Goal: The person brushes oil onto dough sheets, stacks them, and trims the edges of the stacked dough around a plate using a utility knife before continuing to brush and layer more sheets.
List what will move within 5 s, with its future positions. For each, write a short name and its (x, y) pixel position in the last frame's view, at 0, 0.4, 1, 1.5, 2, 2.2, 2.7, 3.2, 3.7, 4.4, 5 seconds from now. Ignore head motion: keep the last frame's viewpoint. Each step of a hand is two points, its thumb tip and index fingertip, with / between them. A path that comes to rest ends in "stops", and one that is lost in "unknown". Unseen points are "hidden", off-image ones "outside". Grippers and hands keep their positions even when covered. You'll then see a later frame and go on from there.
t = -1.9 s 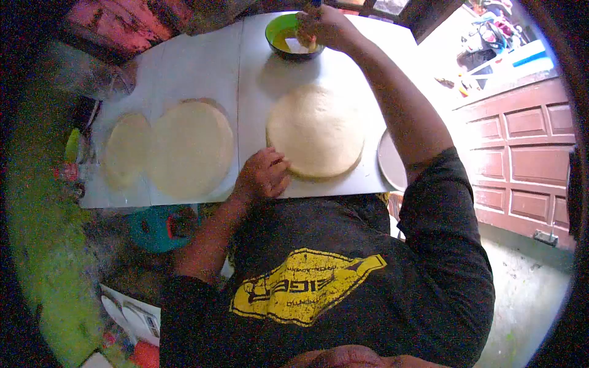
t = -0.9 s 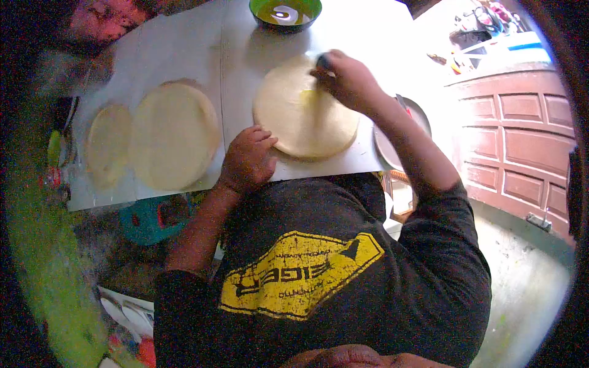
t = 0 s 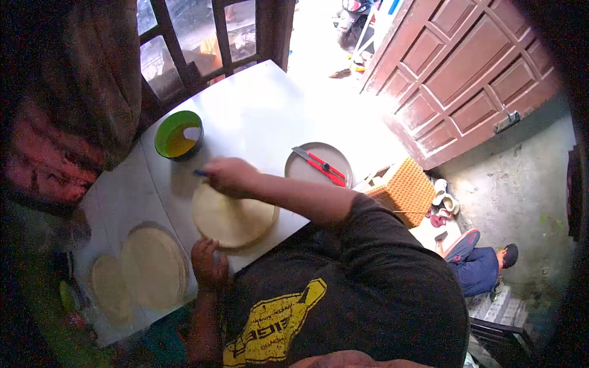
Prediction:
pastry brush with blue-tipped handle: (208, 176) (230, 216) (209, 223) (177, 147) hidden hidden hidden hidden hidden hidden hidden
stack of round dough sheets: (236, 210) (236, 210) (236, 210) (236, 210) (236, 210) (223, 201) (217, 192) (220, 194) stops
left hand: (223, 254)/(216, 242) (221, 254)/(216, 247) (224, 252)/(218, 244) (227, 246)/(221, 237) (234, 241)/(230, 234) (223, 236)/(220, 232) (223, 226)/(220, 222) (226, 222)/(223, 218) (230, 228)/(228, 225) stops
right hand: (209, 188)/(214, 185) (245, 210)/(236, 208) (221, 213)/(219, 210) (187, 131)/(187, 130) (263, 221)/(253, 213) (253, 224)/(249, 221) (245, 207)/(242, 203) (249, 213)/(245, 209) (249, 207)/(246, 202) stops

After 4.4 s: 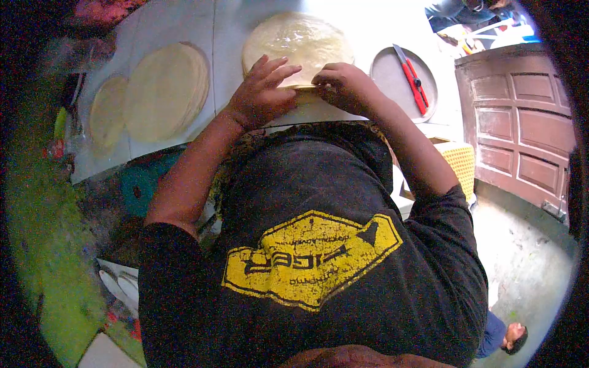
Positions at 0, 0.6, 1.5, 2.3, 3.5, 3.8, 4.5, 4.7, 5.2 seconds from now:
thin round dough sheet: (166, 93) (166, 93) (166, 93) (166, 93) (166, 93) (166, 93) (130, 98) (137, 98) (138, 100)
stack of round dough sheets: (297, 56) (297, 55) (297, 55) (298, 55) (294, 57) (319, 41) stops
left hand: (292, 100)/(289, 95) (292, 99)/(291, 94) (292, 101)/(287, 95) (295, 100)/(295, 96) (284, 109)/(288, 98) (251, 125)/(253, 109) (181, 120)/(176, 103) (191, 124)/(189, 111) (172, 136)/(168, 125)
right hand: (322, 91)/(319, 85) (320, 90)/(318, 81) (320, 89)/(319, 79) (321, 91)/(318, 78) (325, 103)/(319, 93) (322, 99)/(317, 88) (207, 88)/(195, 79) (217, 99)/(204, 88) (196, 100)/(195, 95)

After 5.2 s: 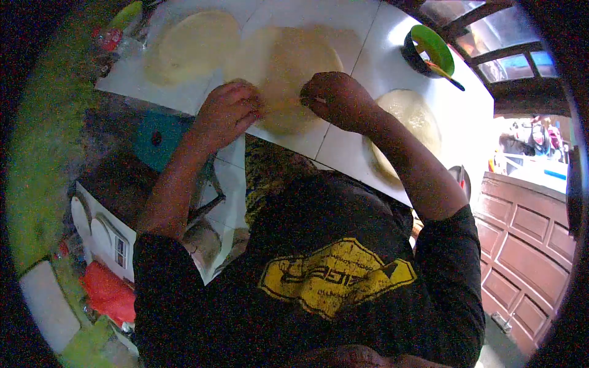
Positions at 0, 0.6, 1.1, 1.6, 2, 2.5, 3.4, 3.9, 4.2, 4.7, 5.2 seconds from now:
red utility knife: (462, 183) (462, 183) (462, 183) (462, 183) (462, 183) (462, 183) (462, 183) (462, 183) (479, 194) (468, 195) (498, 201)
round grey plate: (458, 186) (458, 186) (458, 186) (458, 186) (458, 186) (458, 186) (458, 186) (458, 186) (458, 186) (455, 191) (491, 179)
thin round dough sheet: (281, 72) (278, 66) (354, 78) (439, 109) (408, 114) (398, 118) (386, 119) stops
left hand: (259, 114)/(260, 102) (228, 59)/(229, 50) unknown
right hand: (308, 104)/(306, 98) (305, 34)/(307, 29) unknown

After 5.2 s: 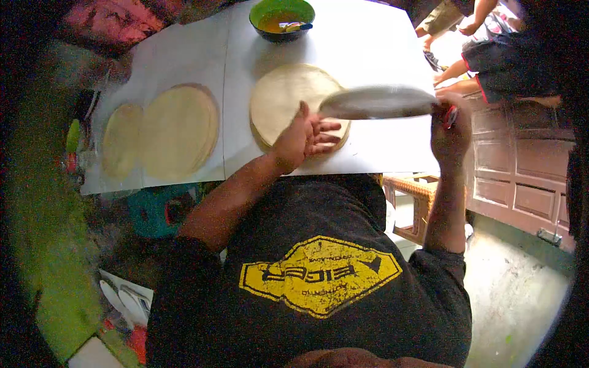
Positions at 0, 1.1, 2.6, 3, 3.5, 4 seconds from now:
red utility knife: (450, 116) (349, 90) (350, 94) stops
round grey plate: (379, 102) (304, 104) (304, 104) (305, 105) (310, 105) (305, 107)
left hand: (319, 115)/(331, 118) (282, 123)/(262, 92) (286, 128)/(264, 94) (288, 129)/(281, 97) (296, 126)/(316, 102) (326, 136)/(327, 110)
right hand: (438, 105)/(437, 98) (346, 95)/(352, 96) (343, 99)/(350, 99) (344, 97)/(351, 97) (349, 101)/(353, 97) (354, 88)/(350, 80)

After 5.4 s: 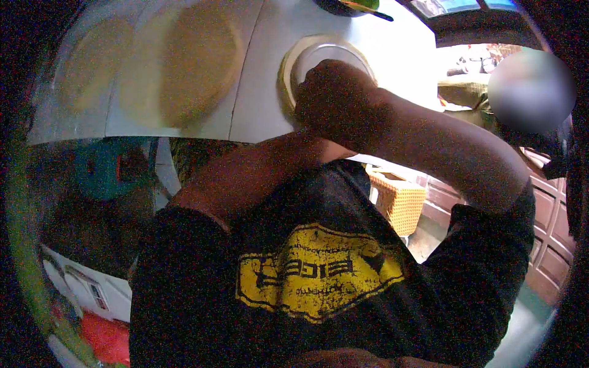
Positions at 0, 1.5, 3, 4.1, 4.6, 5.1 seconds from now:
red utility knife: hidden (325, 61) (357, 62) (392, 126) (389, 148) (389, 160)
left hand: (359, 153)/(362, 130) (364, 169)/(364, 136) (362, 165)/(366, 133) (353, 127)/(366, 119) (360, 127)/(366, 121) (366, 127)/(373, 119)
right hand: (304, 117)/(308, 111) (337, 59)/(345, 48) (370, 68)/(345, 64) (403, 144)/(388, 123) (392, 165)/(385, 149) (390, 168)/(382, 162)

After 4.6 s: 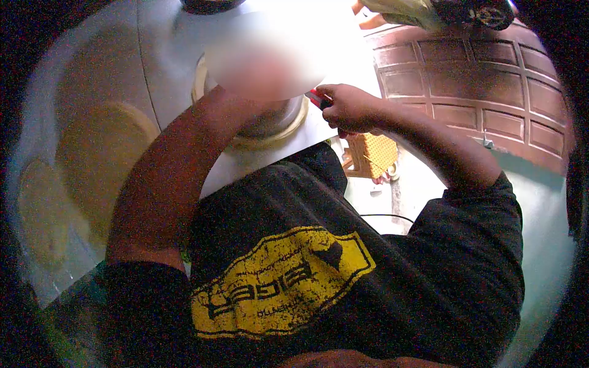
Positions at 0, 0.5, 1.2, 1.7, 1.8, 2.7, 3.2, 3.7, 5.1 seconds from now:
red utility knife: (319, 99) (324, 105) (317, 123) (291, 133) (286, 133) (312, 109) (378, 101) (395, 84) (395, 84)
left hand: (276, 94)/(281, 84) (282, 90)/(286, 78) (281, 86)/(287, 74) (277, 85)/(281, 75) (277, 85)/(280, 76) (261, 84)/(274, 72) (238, 96)/(265, 70) (225, 86)/(251, 65) (178, 91)/(145, 70)
right hand: (330, 117)/(315, 103) (328, 123)/(318, 119) (322, 133)/(310, 128) (301, 132)/(296, 141) (299, 134)/(290, 138) (271, 124)/(269, 135) (345, 112)/(340, 88) (268, 54)/(272, 48) (499, 181)/(500, 154)

